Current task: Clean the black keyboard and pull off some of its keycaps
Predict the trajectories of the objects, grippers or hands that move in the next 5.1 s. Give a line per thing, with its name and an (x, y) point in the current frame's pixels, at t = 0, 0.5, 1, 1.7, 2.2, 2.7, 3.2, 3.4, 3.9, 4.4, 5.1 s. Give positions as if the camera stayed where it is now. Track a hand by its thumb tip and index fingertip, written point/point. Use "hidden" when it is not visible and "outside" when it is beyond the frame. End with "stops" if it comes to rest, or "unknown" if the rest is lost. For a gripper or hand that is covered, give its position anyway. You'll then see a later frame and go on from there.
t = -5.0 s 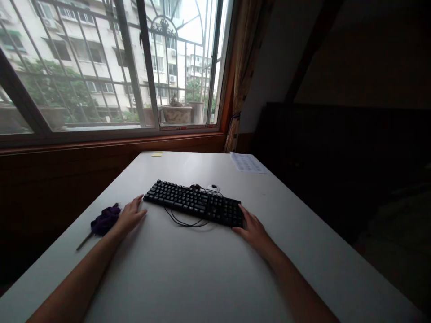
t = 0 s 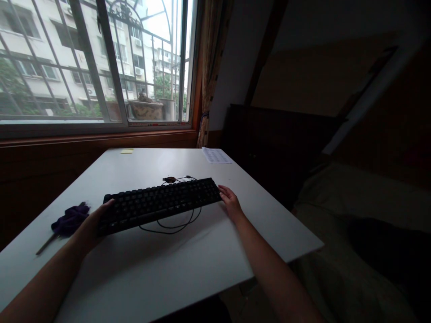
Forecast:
black keyboard: (163, 204) (162, 204) (162, 202) (171, 199) (178, 197) (243, 180) (225, 180) (215, 185) (182, 197) (172, 198) (169, 197)
right hand: (220, 193)/(219, 187) (219, 194)/(218, 187) (221, 192)/(219, 183) (192, 199)/(180, 183) (204, 194)/(199, 179) (212, 186)/(219, 179) (221, 181)/(223, 178) (216, 183)/(213, 181) (191, 193)/(189, 186) (181, 202)/(173, 212) (183, 203)/(186, 184)

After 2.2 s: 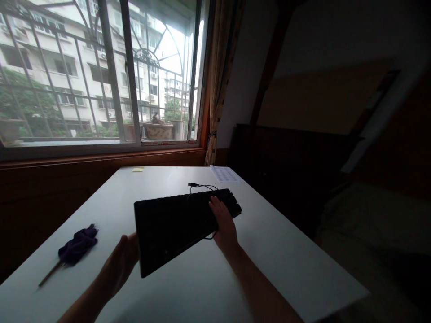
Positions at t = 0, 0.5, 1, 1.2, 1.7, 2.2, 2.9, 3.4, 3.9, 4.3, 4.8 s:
black keyboard: (187, 223) (257, 205) (236, 203) (226, 208) (192, 222) (180, 222) (178, 221) (180, 225) (180, 226) (182, 225) (179, 229)
left hand: (127, 233)/(151, 230) (137, 232)/(152, 234) (153, 233)/(158, 231) (155, 234)/(159, 230) (153, 234)/(153, 228) (130, 229)/(135, 227) (127, 228)/(131, 226) (130, 229)/(134, 228) stops
right hand: (215, 218)/(211, 203) (223, 210)/(230, 202) (232, 205)/(234, 201) (227, 206)/(224, 204) (202, 218)/(198, 209) (191, 228)/(181, 239) (193, 230)/(196, 208) (187, 236)/(188, 213) (177, 250)/(184, 215) (170, 260)/(174, 223) (195, 229)/(201, 204)

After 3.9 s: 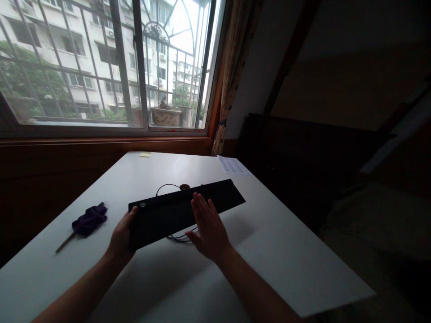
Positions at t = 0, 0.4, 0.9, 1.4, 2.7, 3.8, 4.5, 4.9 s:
right hand: (183, 234)/(191, 202) (175, 243)/(181, 208) (200, 216)/(208, 193) (208, 209)/(214, 190) (204, 215)/(203, 196) (179, 237)/(182, 208) (217, 205)/(223, 186) (212, 208)/(217, 188)

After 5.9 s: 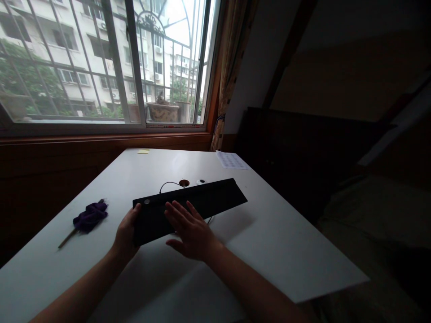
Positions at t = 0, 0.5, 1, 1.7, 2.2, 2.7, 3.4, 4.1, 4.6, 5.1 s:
black keyboard: (189, 208) (190, 209) (185, 206) (181, 203) (184, 205) (185, 208) (190, 209) (189, 211) (184, 207) (185, 208)
left hand: (142, 207)/(148, 206) (143, 206)/(148, 206) (138, 206)/(143, 206) (133, 204)/(137, 205) (136, 205)/(141, 205) (139, 205)/(142, 206) (145, 206)/(149, 205) (142, 205)/(147, 205) (138, 206)/(143, 206) (138, 206)/(142, 207)
right hand: (164, 246)/(164, 213) (165, 245)/(163, 214) (187, 219)/(190, 194) (213, 208)/(207, 194) (215, 198)/(220, 181) (223, 194)/(229, 181) (166, 243)/(163, 215) (171, 240)/(164, 217) (218, 198)/(221, 181) (227, 193)/(231, 182)

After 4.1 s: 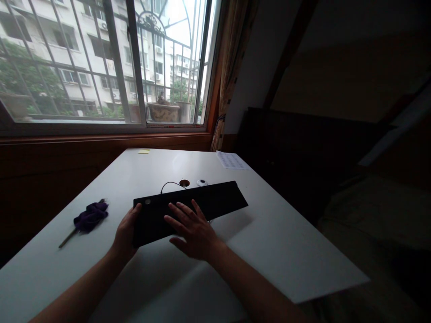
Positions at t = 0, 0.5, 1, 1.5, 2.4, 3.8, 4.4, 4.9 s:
right hand: (171, 240)/(165, 217) (218, 198)/(221, 182) (228, 193)/(231, 182) (219, 197)/(221, 184) (199, 211)/(198, 193) (195, 214)/(193, 196) (210, 201)/(213, 185) (218, 197)/(221, 186)

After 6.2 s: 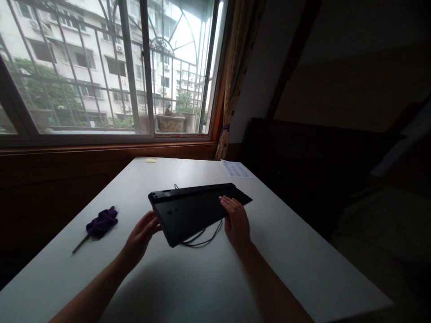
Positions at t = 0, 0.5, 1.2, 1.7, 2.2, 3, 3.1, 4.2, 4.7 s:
black keyboard: (199, 211) (265, 181) (260, 188) (221, 208) (208, 225) (193, 240) stops
black keyboard cable: (202, 239) (197, 222) (170, 208) (167, 199) (162, 203) (175, 213) (176, 212) (243, 197) (252, 203)
left hand: (158, 219)/(164, 214) (179, 245)/(187, 244) (163, 227)/(171, 222) (152, 213)/(152, 207) (149, 213)/(151, 208) (158, 223)/(162, 218) (159, 224)/(163, 220) (161, 224)/(167, 219) (152, 220)/(154, 219)
right hand: (226, 213)/(219, 202) (246, 203)/(249, 198) (254, 200)/(264, 196) (228, 208)/(232, 207) (218, 224)/(223, 223) (194, 248)/(197, 228) (186, 249)/(190, 218) (276, 197)/(273, 200) (274, 213)/(279, 211)

